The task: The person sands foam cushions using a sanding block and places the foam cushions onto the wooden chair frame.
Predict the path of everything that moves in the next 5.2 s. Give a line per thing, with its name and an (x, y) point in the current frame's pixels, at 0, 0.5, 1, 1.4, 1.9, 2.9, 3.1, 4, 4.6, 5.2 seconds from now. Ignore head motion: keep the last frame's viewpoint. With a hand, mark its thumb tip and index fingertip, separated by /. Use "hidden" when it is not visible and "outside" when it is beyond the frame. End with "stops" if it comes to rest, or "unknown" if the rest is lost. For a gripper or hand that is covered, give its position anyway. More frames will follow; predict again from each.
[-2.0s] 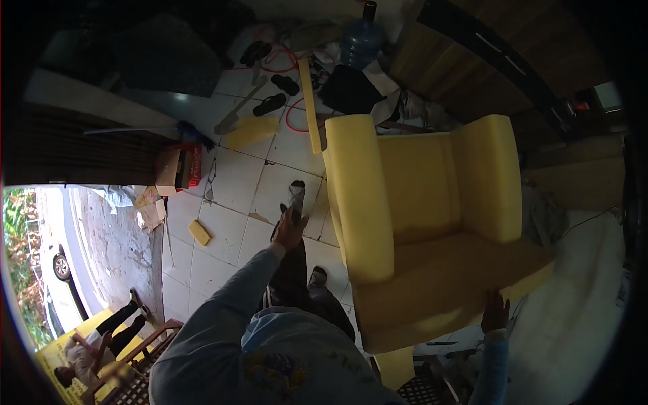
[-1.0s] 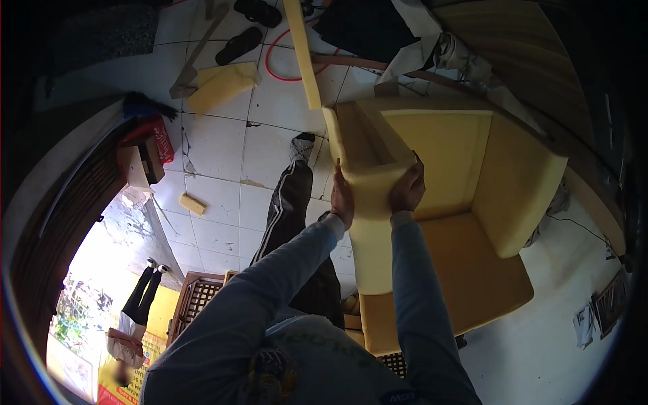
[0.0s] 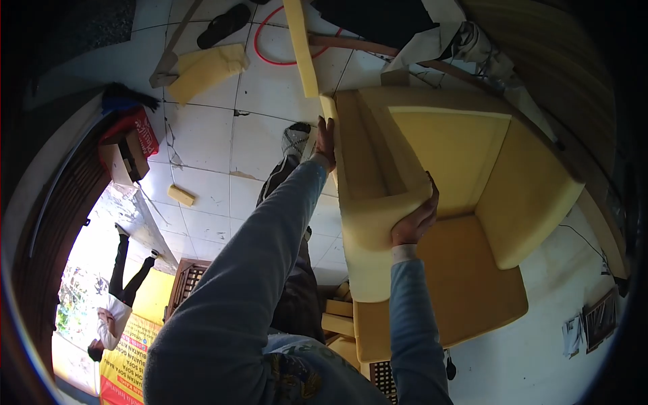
yellow foam-padded wooden armchair: (446, 215) (446, 215) (447, 224) (442, 221) (431, 230) (415, 238) (406, 249) (338, 304) (285, 298) (290, 309)
left hand: (318, 116)/(335, 120) (322, 120)/(341, 127) (412, 218)/(398, 160) (381, 249)/(370, 214) (336, 272)/(326, 248) (328, 269)/(318, 242) (303, 272)/(298, 253) (225, 378)/(234, 360) (190, 332)/(195, 317) (194, 337)/(197, 314)
right hand: (436, 197)/(426, 174) (419, 195)/(415, 179) (429, 350)/(446, 360) (419, 351)/(413, 341) (419, 350)/(415, 339) (414, 352)/(411, 341) (389, 362)/(389, 351) (285, 370)/(288, 363) (268, 362)/(272, 357) (256, 360)/(264, 360)

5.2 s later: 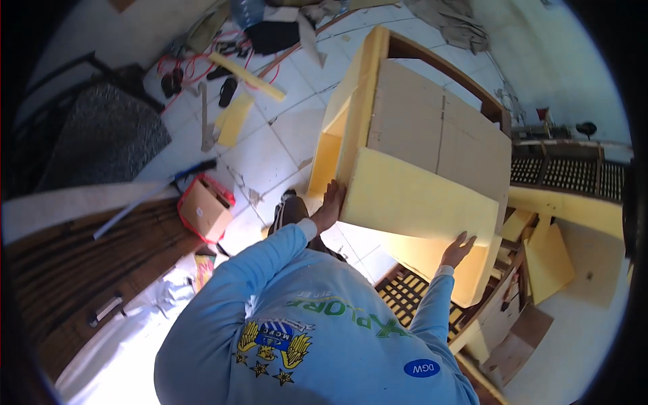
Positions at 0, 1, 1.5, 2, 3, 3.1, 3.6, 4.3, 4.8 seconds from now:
left hand: (342, 186)/(332, 181) (278, 72)/(288, 58) (332, 39)/(336, 43) (355, 19)/(355, 24) (364, 75)/(375, 81) (368, 61)/(379, 66) outside (455, 16)/(461, 18) (501, 70)/(506, 75)
right hand: (462, 233)/(474, 237) (422, 186)/(440, 189) (344, 25)/(343, 23) (361, 2)/(369, 10) (423, 140)/(418, 138) (438, 122)/(435, 128) (447, 133)/(457, 159) (476, 158)/(477, 176) (514, 154)/(517, 162)

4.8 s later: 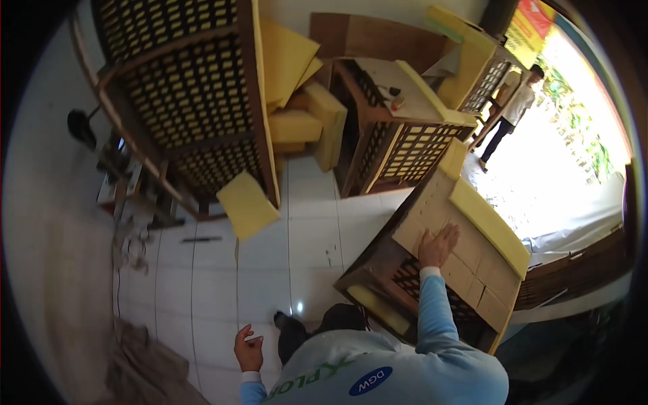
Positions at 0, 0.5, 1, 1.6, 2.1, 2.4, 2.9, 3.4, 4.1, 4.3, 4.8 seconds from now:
yellow foam-padded wooden armchair: (446, 258) (446, 258) (446, 258) (446, 258) (446, 258) (446, 258) (446, 258) (446, 258) (442, 268) stops
plastic bottle of amber glue: (397, 102) (397, 102) (397, 102) (402, 102) (465, 218) (456, 226) stops
small black container: (394, 91) (394, 91) (394, 91) (398, 92) (416, 107) (431, 160) (446, 190) stops
left hand: (262, 336)/(249, 324) (252, 193)/(257, 185) (348, 145)/(349, 141) (401, 95)/(401, 85) (418, 113)/(422, 105) (428, 166)/(441, 158) (426, 180)/(444, 173) (369, 103)/(367, 89) (430, 151)/(431, 149) (446, 147)/(445, 158) (457, 159)/(459, 173)
right hand: (427, 229)/(453, 224) (422, 201)/(426, 209) (376, 131)/(384, 130) (395, 109)/(399, 107) (451, 212)/(460, 222) (436, 220)/(452, 231) (416, 223)/(427, 228) (429, 169)/(438, 171) (395, 250)/(389, 250) (389, 260)/(391, 262) (381, 268)/(382, 273)

